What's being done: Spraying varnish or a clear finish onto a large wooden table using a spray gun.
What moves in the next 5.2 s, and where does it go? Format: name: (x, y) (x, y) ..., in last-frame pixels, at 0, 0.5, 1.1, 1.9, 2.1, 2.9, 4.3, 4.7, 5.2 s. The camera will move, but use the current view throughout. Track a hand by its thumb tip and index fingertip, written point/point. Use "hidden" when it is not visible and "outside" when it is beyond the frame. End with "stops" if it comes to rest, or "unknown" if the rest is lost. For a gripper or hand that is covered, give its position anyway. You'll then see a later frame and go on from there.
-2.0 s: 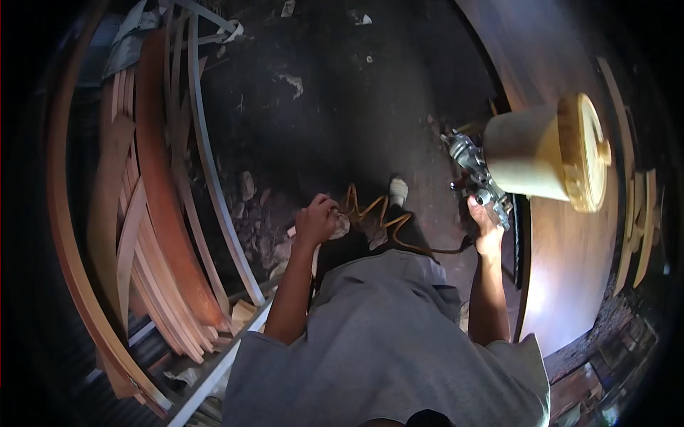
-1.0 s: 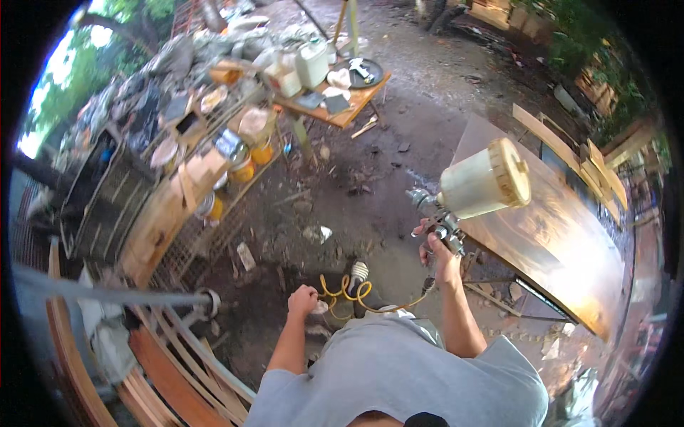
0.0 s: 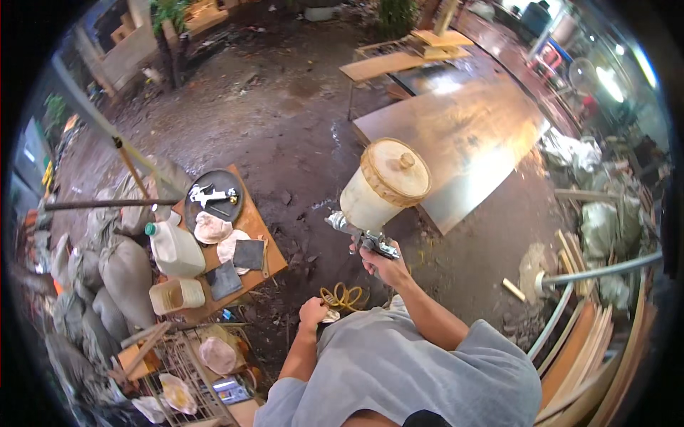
spray gun with plastic paint cup: (367, 211) (325, 191) (324, 131) (300, 49) (303, 46) (414, 61) (363, 72) (343, 78) (320, 86)
yellow coiled air hose: (342, 296) (322, 279) (321, 220) (334, 123) (332, 115) (324, 88) (313, 85) (312, 87) (308, 88)
stained white rag: (330, 316) (318, 301) (308, 222) (288, 122) (285, 113) (301, 84) (299, 77) stops
left hand: (327, 305)/(323, 303) (311, 289)/(309, 287) (307, 211)/(304, 210) (295, 116)/(297, 117) (295, 107)/(297, 109) (309, 83)/(311, 87) (303, 77)/(304, 81) stops
right hand: (361, 251)/(356, 242) (317, 235)/(312, 227) (323, 158)/(321, 156) (296, 62)/(298, 63) (295, 57)/(298, 58) (392, 64)/(391, 67) (351, 71)/(347, 74) (334, 77)/(330, 78) (317, 83)/(312, 84)

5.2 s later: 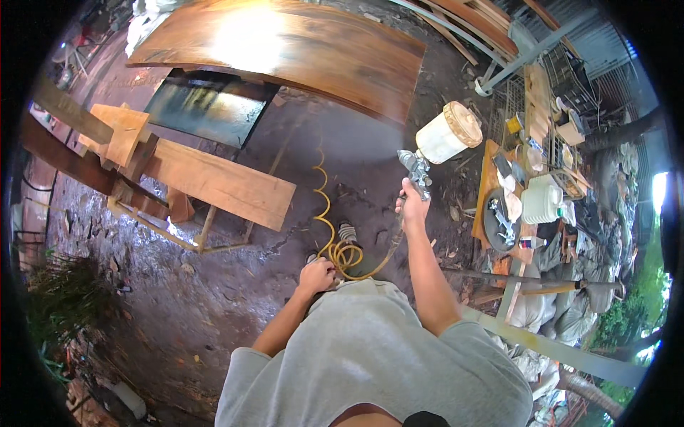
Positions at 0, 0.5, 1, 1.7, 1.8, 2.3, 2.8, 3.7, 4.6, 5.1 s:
spray gun with plastic paint cup: (430, 151) (456, 166) (530, 164) (534, 98) (530, 84) (503, 24) (431, 6) outside outside outside
yellow coiled air hose: (338, 250) (350, 250) (404, 208) (460, 134) (460, 123) (470, 37) (444, 24) outside outside outside
stained white rag: (335, 282) (344, 281) (397, 232) (453, 135) (450, 122) (445, 36) (432, 17) outside (328, 22) (316, 8)
left hand: (333, 271)/(332, 269) (343, 269)/(342, 266) (403, 219)/(401, 219) (454, 125)/(452, 127) (452, 113)/(450, 115) (436, 30)/(442, 33) (428, 12)/(427, 14) outside (320, 18)/(312, 27) (304, 4)/(301, 7)
right hand: (404, 178)/(405, 187) (430, 189)/(429, 195) (511, 182)/(508, 182) (525, 106)/(521, 106) (522, 92)/(519, 91) (501, 33)/(498, 31) (446, 16)/(444, 16) outside outside outside

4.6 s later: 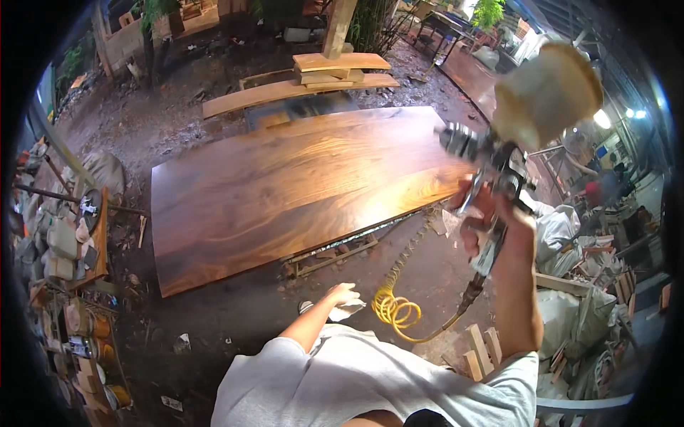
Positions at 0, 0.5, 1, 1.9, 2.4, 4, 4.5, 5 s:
spray gun with plastic paint cup: (513, 133) (453, 29) (476, 62) (458, 75) (449, 74) (448, 67) stops
yellow coiled air hose: (393, 307) (406, 263) (415, 233) (419, 228) (419, 230) (435, 257) (441, 260) (448, 266)
stained white rag: (346, 309) (364, 287) (365, 278) (375, 295) (381, 300) (417, 348) (431, 355) (434, 362)
left hand: (356, 297)/(351, 285) (380, 271)/(381, 270) (372, 267)/(366, 271) (379, 283)/(374, 288) (384, 286)/(378, 293) (417, 335)/(409, 339) (430, 341)/(420, 345) (433, 348)/(423, 351)
right hand: (499, 185)/(457, 182) (450, 45)/(431, 55) (474, 81)/(476, 88) (456, 91)/(460, 96) (449, 90)/(451, 95) stops

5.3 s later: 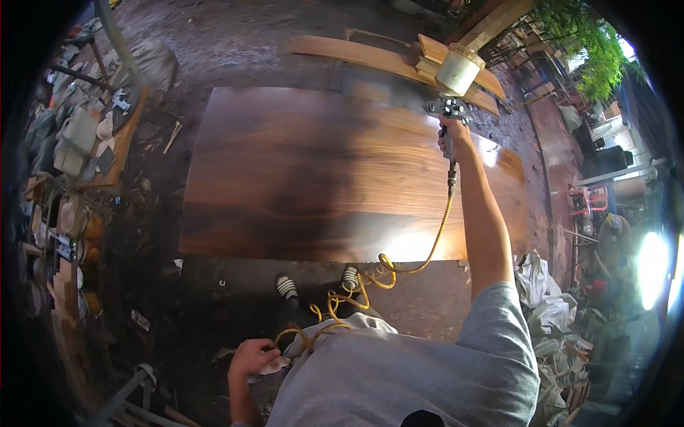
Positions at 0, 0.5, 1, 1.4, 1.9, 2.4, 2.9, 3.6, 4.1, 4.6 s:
spray gun with plastic paint cup: (452, 91) (451, 88) (455, 85) (450, 78) (455, 72) (482, 63) (605, 240) (539, 346) (547, 344) (588, 328)
yellow coiled air hose: (342, 299) (360, 322) (389, 338) (403, 346) (422, 357) (435, 363) (476, 340) (521, 388) (523, 373) (547, 339)
stained white rag: (274, 365) (301, 390) (338, 410) (357, 421) outside outside (438, 372) (519, 354) (536, 345) (552, 346)
left hand: (278, 354)/(274, 350) (305, 378)/(299, 375) (341, 401)/(333, 396) (361, 413)/(354, 408) (395, 425)/(388, 422) outside (444, 359)/(434, 357) (527, 341)/(522, 344) (545, 335)/(543, 331) (558, 339)/(557, 340)
right hand: (439, 115)/(442, 125) (437, 113)/(440, 124) (442, 119)/(445, 129) (437, 115)/(441, 126) (441, 114)/(443, 122) (460, 107)/(454, 126) (587, 288)/(573, 284) (529, 369)/(528, 364) (535, 361)/(533, 364) (573, 332)/(573, 325)

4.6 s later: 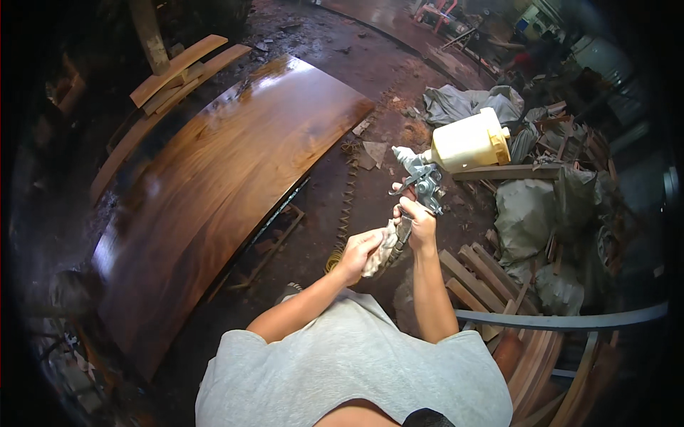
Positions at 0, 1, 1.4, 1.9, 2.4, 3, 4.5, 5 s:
spray gun with plastic paint cup: (444, 158) (411, 93) (417, 72) (371, 46) (342, 23) (368, 5) (319, 22) (315, 25)
yellow coiled air hose: (338, 259) (310, 223) (324, 199) (351, 174) (361, 138) (385, 184) (352, 200) (360, 195)
stained white rag: (382, 249) (393, 199) (395, 157) (381, 118) (370, 68) (405, 53) (361, 61) (362, 62)
left hand: (378, 233)/(389, 229) (396, 178)/(395, 169) (399, 142)/(379, 133) (375, 116)/(356, 115) (316, 216)/(317, 217) (353, 201)/(356, 196) (328, 285)/(331, 281) unknown
right hand: (404, 198)/(400, 184) (401, 127)/(379, 120) (394, 107)/(386, 94) (361, 73)/(354, 71) (345, 39)/(344, 50) (371, 16)/(360, 25) (327, 42)/(334, 47) (324, 43)/(331, 48)

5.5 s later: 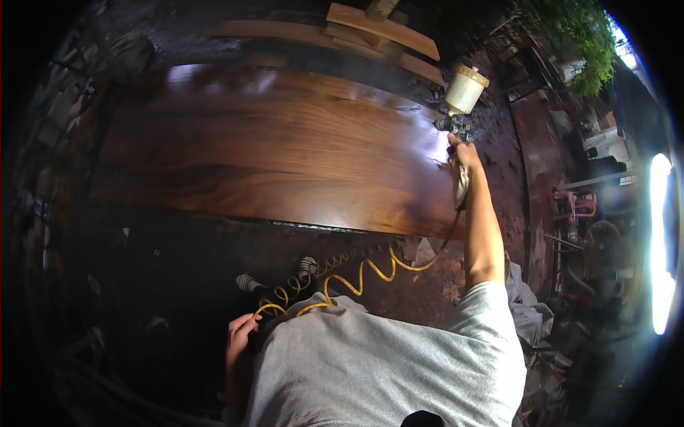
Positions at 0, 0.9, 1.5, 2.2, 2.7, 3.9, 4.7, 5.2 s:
spray gun with plastic paint cup: (458, 109) (458, 107) (450, 106) (452, 101) (453, 93) (447, 47) (525, 141) (561, 193)
yellow coiled air hose: (337, 281) (339, 306) (327, 307) (336, 340) (365, 370) (382, 387) (428, 356) (466, 340)
stained white rag: (460, 184) (455, 184) (446, 189) (444, 204) (449, 212) (420, 207) (497, 231) (541, 246)
left hand: (253, 320)/(259, 318) (257, 357)/(263, 353) (247, 352)/(252, 347) (254, 385)/(260, 381) (296, 417)/(300, 413) outside (376, 410)/(376, 405) (418, 382)/(416, 380)
right hand: (449, 134)/(450, 145) (444, 133)/(445, 142) (435, 134)/(435, 144) (433, 138)/(430, 151) (430, 137)/(430, 145) (397, 105)/(388, 125) (509, 173)/(501, 175) (549, 208)/(547, 212)

